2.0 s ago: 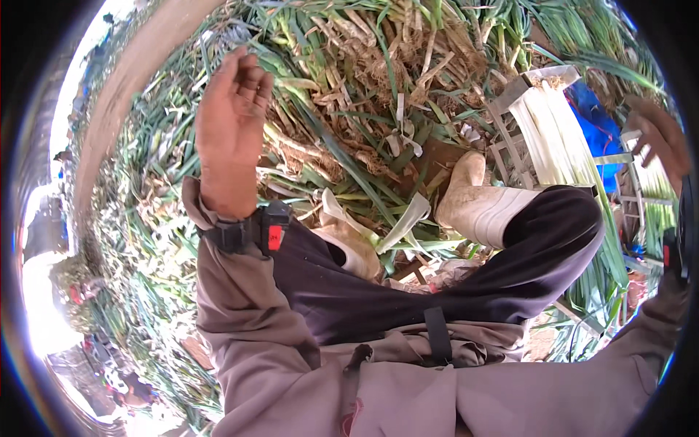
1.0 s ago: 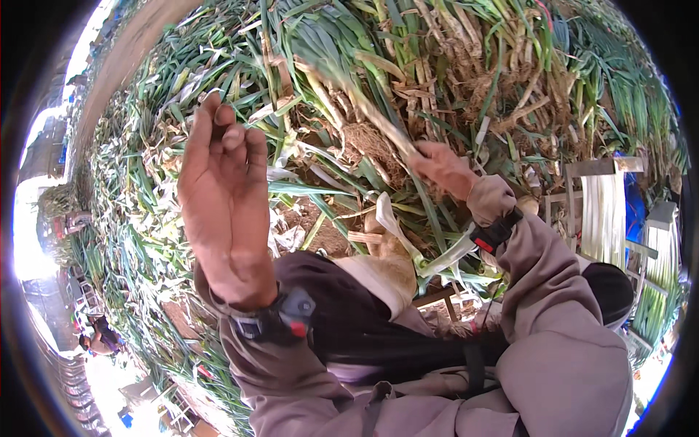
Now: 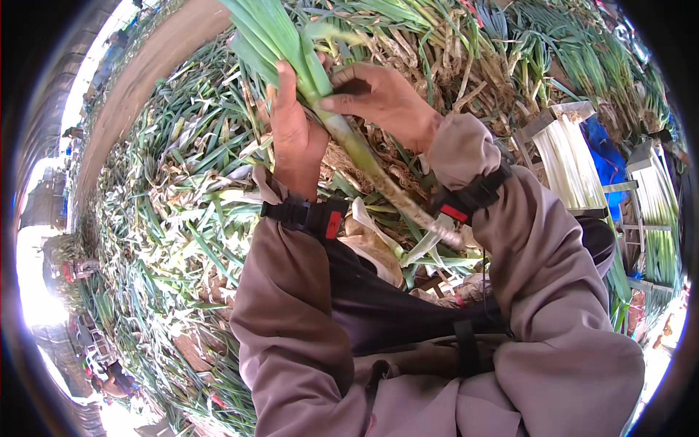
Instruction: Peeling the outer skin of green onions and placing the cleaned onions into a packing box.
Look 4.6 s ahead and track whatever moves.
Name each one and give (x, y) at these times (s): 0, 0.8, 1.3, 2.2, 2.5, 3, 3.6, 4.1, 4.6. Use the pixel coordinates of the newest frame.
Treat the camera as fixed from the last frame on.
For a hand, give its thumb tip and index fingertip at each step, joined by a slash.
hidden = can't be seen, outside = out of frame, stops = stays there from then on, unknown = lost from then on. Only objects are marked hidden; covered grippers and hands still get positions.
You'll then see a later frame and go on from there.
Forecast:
green onion: (333, 122) (294, 124) (331, 88) (296, 121) (308, 103) (346, 116) (287, 119) (301, 106) (300, 115)
left hand: (274, 68)/(302, 56) (245, 76)/(249, 71) (310, 69)/(316, 67) (245, 82)/(252, 79) (250, 68)/(268, 64) (297, 70)/(316, 64) (238, 89)/(232, 90) (240, 81)/(250, 77) (232, 91)/(254, 81)
right hand: (323, 110)/(326, 95) (367, 171)/(375, 161) (353, 124)/(353, 102) (401, 129)/(403, 128) (442, 214)/(438, 209) (322, 99)/(326, 87) (401, 163)/(402, 156) (362, 139)/(364, 138) (351, 142)/(355, 145)

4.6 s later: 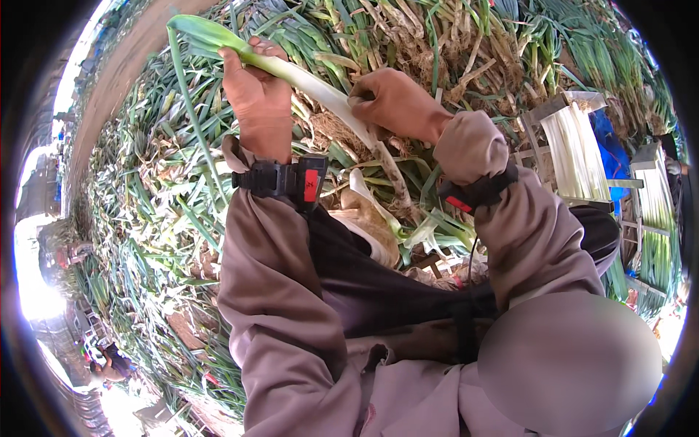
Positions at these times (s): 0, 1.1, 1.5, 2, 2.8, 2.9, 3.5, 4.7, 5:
green onion: (295, 76) (271, 89) (252, 84) (245, 92) (260, 83) (263, 81) (263, 92) (270, 87) (291, 94)
left hand: (219, 53)/(243, 42) (197, 45)/(225, 22) (173, 71)/(188, 64) (173, 79)/(189, 70) (191, 74)/(184, 77) (190, 75)/(187, 76) (175, 91)/(193, 85) (188, 72)/(213, 61) (223, 70)/(239, 73)
right hand: (352, 108)/(357, 111) (411, 195)/(409, 191) (358, 143)/(350, 131) (341, 151)/(340, 137) (357, 129)/(358, 123) (356, 129)/(358, 121) (420, 157)/(419, 163) (393, 134)/(393, 141) (403, 117)/(396, 128)

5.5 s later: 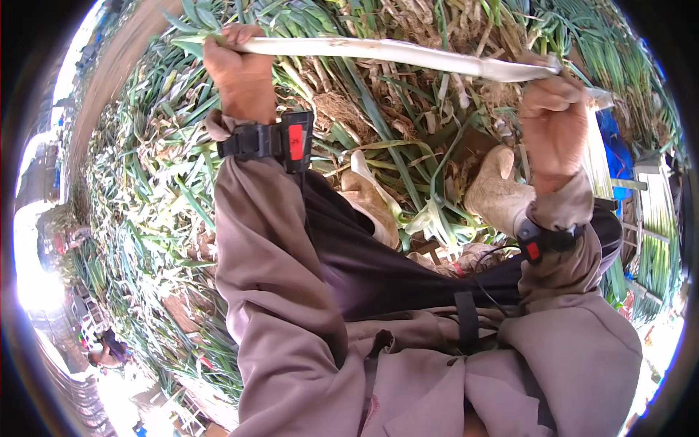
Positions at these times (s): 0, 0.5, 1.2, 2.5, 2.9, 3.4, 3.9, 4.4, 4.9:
green onion: (306, 47) (268, 45) (269, 64) (255, 77) (257, 60) outside hidden (618, 200) (607, 177)
left hand: (211, 32)/(222, 32) (189, 25)/(215, 10) (189, 25)/outside (175, 34)/outside (168, 33)/(194, 8) outside (365, 11)/(376, 9) (456, 36)/(456, 40) (473, 43)/(469, 44)
right hand: (577, 73)/(553, 57) (369, 100)/(371, 86) (405, 85)/(402, 90) (401, 152)/(402, 151) (420, 202)/(417, 195) outside unknown

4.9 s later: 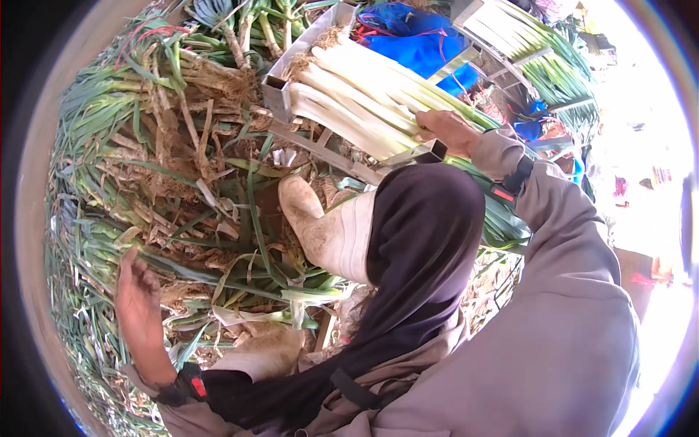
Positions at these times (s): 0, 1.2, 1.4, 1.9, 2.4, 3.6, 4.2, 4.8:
green onion: hidden (96, 354) (98, 355) hidden (109, 371) (104, 379) (120, 383) (108, 376)
left hand: (124, 264)/(131, 245) (103, 414)/(95, 396) (100, 414)/(93, 397) (96, 348)/(100, 336) (80, 370)/(77, 353) (79, 378)/(72, 347) (84, 367)/(73, 359) (80, 381)/(74, 373)
right hand: (419, 134)/(422, 125) (199, 284)/(202, 272) (175, 314)/(184, 309) (151, 429)/(164, 414) (147, 382)/(131, 344) (106, 396)/(94, 374) (106, 392)/(99, 374) (201, 308)/(197, 295)

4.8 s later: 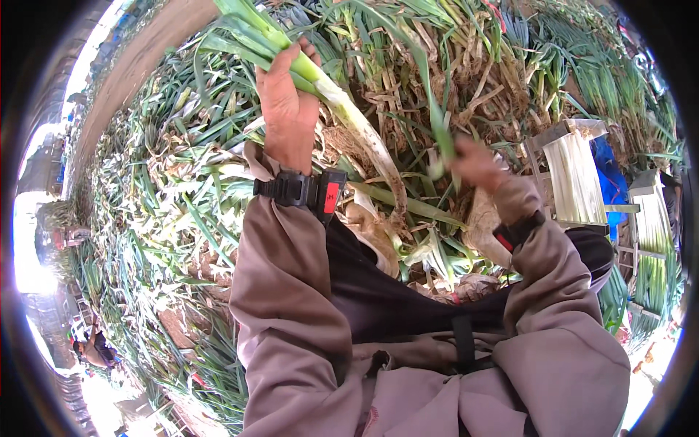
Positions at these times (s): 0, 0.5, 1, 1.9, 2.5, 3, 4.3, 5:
green onion: (325, 87) (384, 77) (358, 103) (334, 86) (335, 77) (336, 98) (315, 87) (288, 124)
left hand: (297, 44)/(288, 37) (352, 41)/(352, 38) (329, 45)/(322, 36) (309, 52)/(289, 49) (320, 38)/(310, 32) (314, 48)/(311, 42) (254, 38)/(274, 37) (250, 105)/(247, 89)
right hand: (451, 166)/(451, 158) (374, 91)/(377, 71) (382, 108)/(382, 102) (383, 101)/(385, 88) (400, 85)/(399, 85) (381, 138)/(386, 115) (417, 128)/(408, 122) (423, 204)/(427, 181)

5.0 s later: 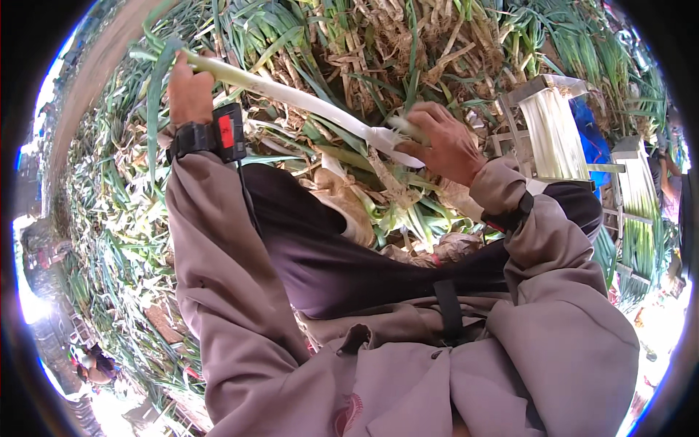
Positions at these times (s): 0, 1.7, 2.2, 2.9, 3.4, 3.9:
green onion: (249, 81) (221, 40) (277, 1) (306, 7) (348, 24) (344, 36)
left hand: (209, 65)/(206, 51) (155, 34)/(171, 24) outside outside outside outside
right hand: (397, 153)/(400, 128) (424, 212)/(420, 203) outside outside outside (302, 10)/outside

